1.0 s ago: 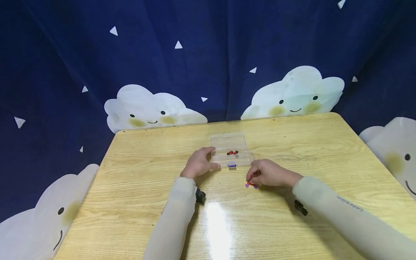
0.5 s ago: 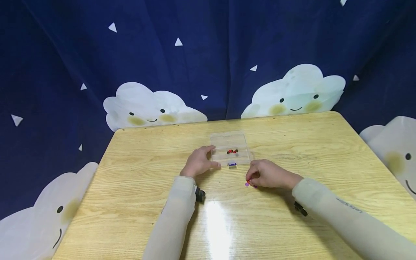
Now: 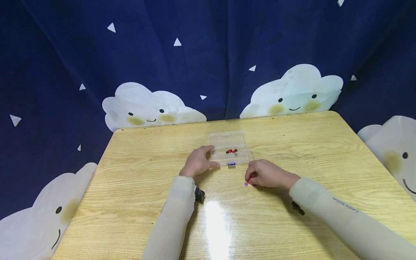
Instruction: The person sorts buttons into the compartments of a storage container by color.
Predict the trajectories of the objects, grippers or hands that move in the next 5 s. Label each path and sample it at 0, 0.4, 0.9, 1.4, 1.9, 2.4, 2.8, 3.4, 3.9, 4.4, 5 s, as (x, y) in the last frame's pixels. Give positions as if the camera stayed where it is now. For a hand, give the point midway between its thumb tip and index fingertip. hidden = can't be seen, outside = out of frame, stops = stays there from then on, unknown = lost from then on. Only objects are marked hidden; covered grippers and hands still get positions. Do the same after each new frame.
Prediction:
red button: (248, 181) (248, 181) (248, 181) (248, 180) (247, 177) (245, 170) (243, 161) (236, 150) (233, 147) (231, 150) (231, 150)
right hand: (249, 182) (251, 183) (250, 183) (250, 181) (249, 176) (248, 170) (245, 160) (239, 149) (235, 147) stops

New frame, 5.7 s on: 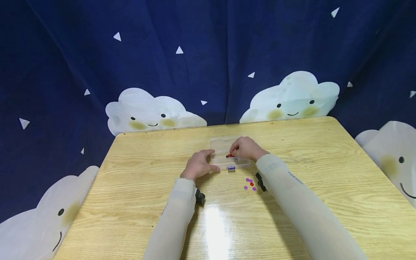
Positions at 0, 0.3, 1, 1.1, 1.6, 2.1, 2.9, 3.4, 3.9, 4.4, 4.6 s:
right hand: (234, 154) (234, 153) (238, 152) (240, 153) (248, 162) (252, 180) (251, 183) stops

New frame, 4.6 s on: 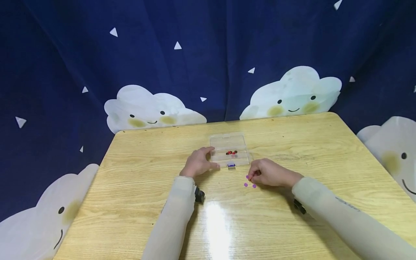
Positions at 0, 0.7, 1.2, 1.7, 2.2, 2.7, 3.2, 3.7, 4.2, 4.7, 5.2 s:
red button: (250, 180) (247, 169) (245, 161) (243, 153) (242, 150) (240, 154) (236, 159) stops
right hand: (252, 181) (249, 169) (246, 161) (244, 154) (243, 152) (242, 154) (239, 156) (234, 153) stops

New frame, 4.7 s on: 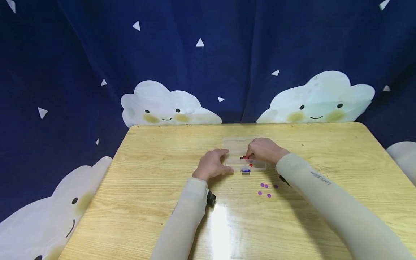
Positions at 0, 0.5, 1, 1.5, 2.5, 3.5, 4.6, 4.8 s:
right hand: (252, 160) (251, 159) (250, 159) (251, 157) (253, 160) (254, 162) (258, 168) (261, 180)

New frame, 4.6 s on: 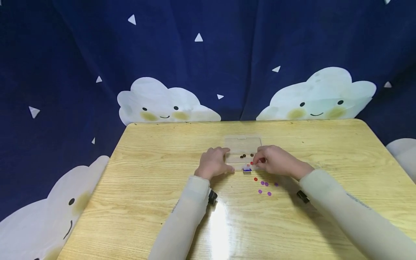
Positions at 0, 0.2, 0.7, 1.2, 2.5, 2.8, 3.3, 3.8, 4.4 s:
red button: (255, 179) (256, 179) (255, 173) (252, 164) stops
purple button: (266, 183) (266, 183) (266, 183) (266, 183) (266, 183) (266, 183) (221, 195) (229, 181) (239, 166)
right hand: (258, 166) (261, 179) (258, 172) (272, 164) (255, 173) (257, 185) (225, 198) (225, 197) (253, 171)

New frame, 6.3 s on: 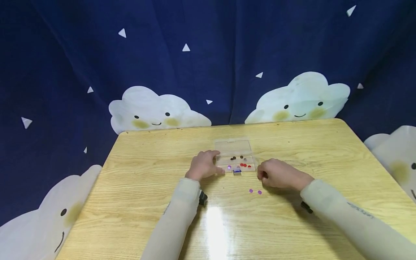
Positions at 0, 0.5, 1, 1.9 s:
right hand: (263, 178) (243, 176) (251, 187) (258, 191)

